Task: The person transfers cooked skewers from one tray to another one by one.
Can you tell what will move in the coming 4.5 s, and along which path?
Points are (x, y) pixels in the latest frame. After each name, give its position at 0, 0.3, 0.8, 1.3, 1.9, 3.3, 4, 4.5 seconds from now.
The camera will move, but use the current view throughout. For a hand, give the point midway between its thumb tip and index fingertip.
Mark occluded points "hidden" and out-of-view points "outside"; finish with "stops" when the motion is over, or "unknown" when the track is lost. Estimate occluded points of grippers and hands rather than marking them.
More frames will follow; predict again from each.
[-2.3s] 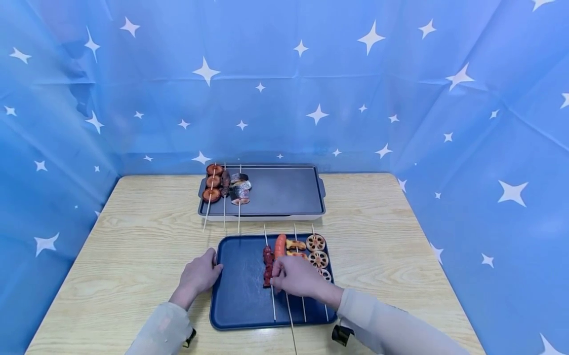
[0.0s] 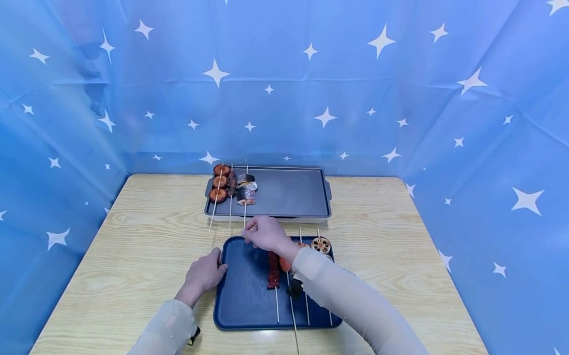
silver and black fish skewer: (246, 189) (247, 189) (246, 189) (246, 189) (247, 189) (247, 192) (262, 194) (259, 227)
right hand: (250, 232) (249, 231) (249, 230) (249, 228) (250, 226) (257, 229) (270, 243) (270, 283)

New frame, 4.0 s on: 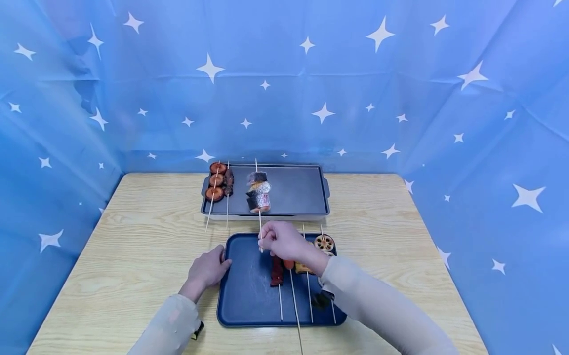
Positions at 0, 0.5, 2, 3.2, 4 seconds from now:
silver and black fish skewer: (259, 192) (256, 226) (262, 263) stops
right hand: (267, 243) (268, 283) (268, 318) (271, 314) (351, 254)

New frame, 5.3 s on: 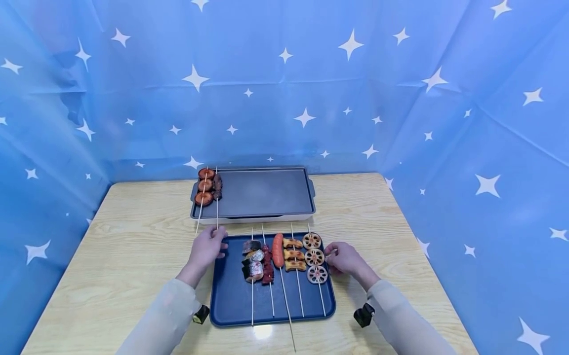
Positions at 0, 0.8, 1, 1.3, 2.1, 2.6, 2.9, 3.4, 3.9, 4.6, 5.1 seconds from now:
dark brown meat skewer: (218, 187) (218, 188) (223, 190) (220, 186) (218, 196) (231, 217) (235, 235) (239, 255) stops
left hand: (228, 227) (230, 225) (233, 226) (235, 228) (236, 249) (233, 276) (232, 295) (232, 315) (236, 314) (242, 305) (238, 292)

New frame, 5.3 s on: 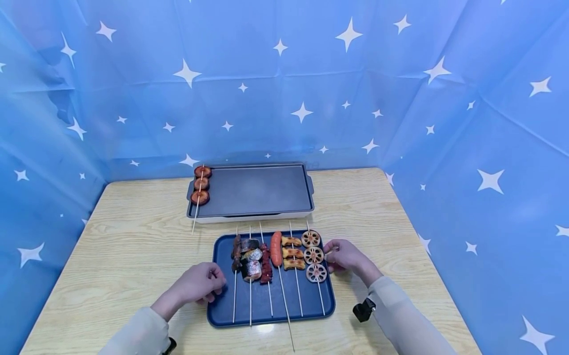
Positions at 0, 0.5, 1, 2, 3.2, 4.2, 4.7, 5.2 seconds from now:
skewer of three round mushrooms: (202, 183) (202, 183) (202, 183) (202, 184) (202, 186) (207, 182) (217, 188) (217, 203)
left hand: (229, 283) (207, 258) (202, 238) (204, 229) (201, 226) (206, 229) (215, 246) (220, 266)

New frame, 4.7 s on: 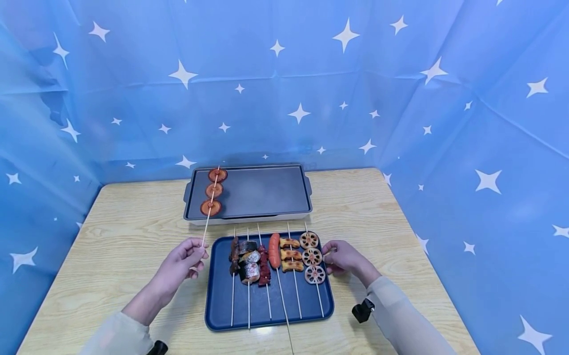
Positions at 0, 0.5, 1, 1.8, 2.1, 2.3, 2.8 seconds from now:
skewer of three round mushrooms: (214, 190) (214, 205) (221, 220) (222, 246) (220, 251) (218, 253) (220, 260)
left hand: (212, 249) (217, 269) (222, 289) (215, 317) (213, 322) (212, 325) (216, 332)

